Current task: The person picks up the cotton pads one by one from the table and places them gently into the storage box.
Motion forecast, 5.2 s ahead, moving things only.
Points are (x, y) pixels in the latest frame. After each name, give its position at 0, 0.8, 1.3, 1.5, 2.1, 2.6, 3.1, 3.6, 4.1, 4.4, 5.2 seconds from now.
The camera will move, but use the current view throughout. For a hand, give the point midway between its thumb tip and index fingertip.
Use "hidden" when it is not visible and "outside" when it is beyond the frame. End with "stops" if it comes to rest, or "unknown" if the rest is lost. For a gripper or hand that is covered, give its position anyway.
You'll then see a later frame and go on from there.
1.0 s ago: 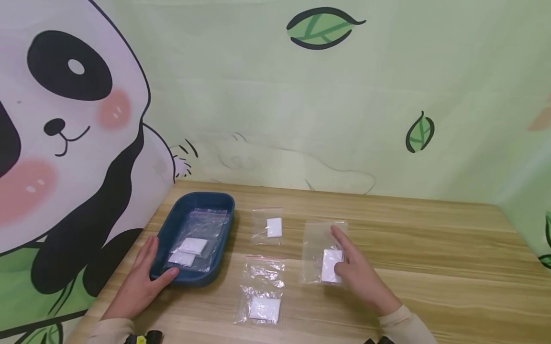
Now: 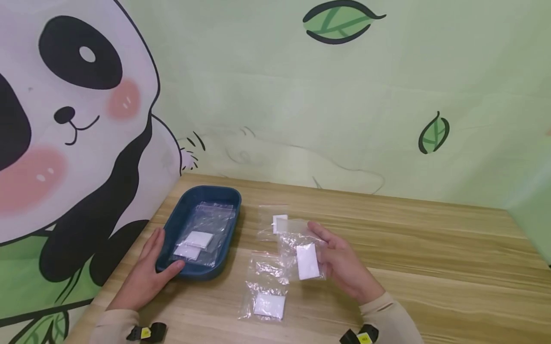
cotton pad in clear zip bag: (302, 251) (293, 250) (289, 247) (285, 240) (272, 229) (259, 226) (233, 221) (214, 213) (207, 224) (202, 228) (202, 228)
right hand: (305, 234) (303, 231) (299, 228) (297, 224) (284, 215) (271, 213) (246, 208) (229, 201) (224, 204) (221, 211) (221, 207)

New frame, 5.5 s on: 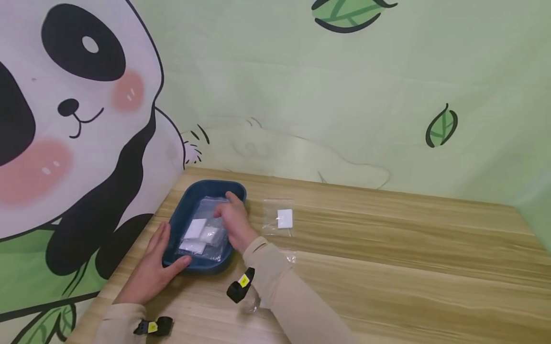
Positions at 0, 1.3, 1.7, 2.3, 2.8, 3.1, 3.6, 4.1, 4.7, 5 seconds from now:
cotton pad in clear zip bag: (288, 261) (288, 261) (288, 261) (285, 270) (291, 269) (292, 253) (297, 252) (299, 247) stops
right hand: (223, 200) (295, 220) (293, 241) (285, 251) (289, 251) (290, 237) (292, 230) (288, 234) (287, 232) (288, 229)

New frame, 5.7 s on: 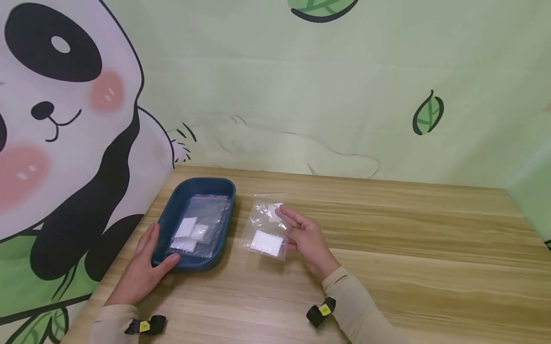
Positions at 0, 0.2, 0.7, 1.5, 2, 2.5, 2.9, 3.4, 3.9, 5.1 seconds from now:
cotton pad in clear zip bag: (268, 231) (265, 228) (258, 222) (252, 217) (246, 211) (239, 206) (228, 202) (214, 202) (206, 205) (198, 220)
right hand: (279, 216) (278, 213) (274, 207) (269, 203) (263, 197) (257, 193) (245, 187) (231, 187) (220, 191) (205, 195)

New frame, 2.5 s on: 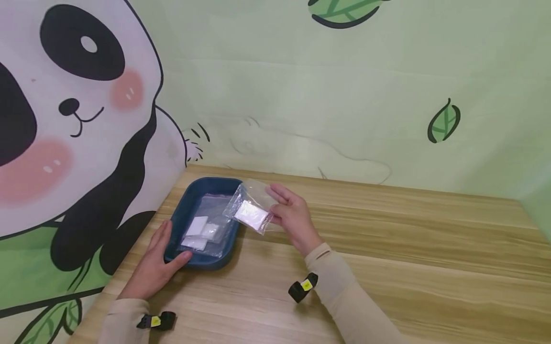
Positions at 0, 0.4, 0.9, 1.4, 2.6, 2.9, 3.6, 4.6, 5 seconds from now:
cotton pad in clear zip bag: (251, 206) (240, 202) (226, 202) (218, 205) (209, 219) stops
right hand: (268, 194) (257, 189) (243, 188) (232, 192) (217, 195) (219, 194) (240, 186) (291, 198) (291, 204)

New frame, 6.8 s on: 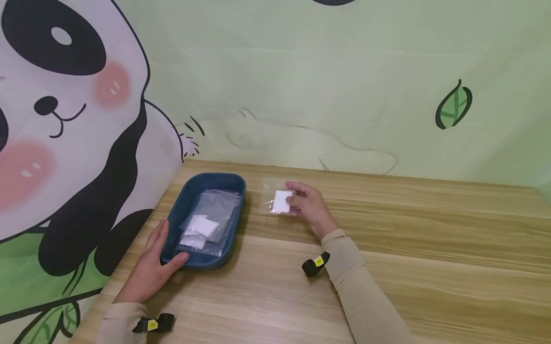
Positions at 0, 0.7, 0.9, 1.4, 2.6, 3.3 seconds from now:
cotton pad in smaller clear zip bag: (278, 198) (268, 197) (263, 196) (238, 197) (200, 207) (192, 221)
right hand: (282, 191) (277, 189) (274, 189) (253, 187) (218, 196) (214, 198)

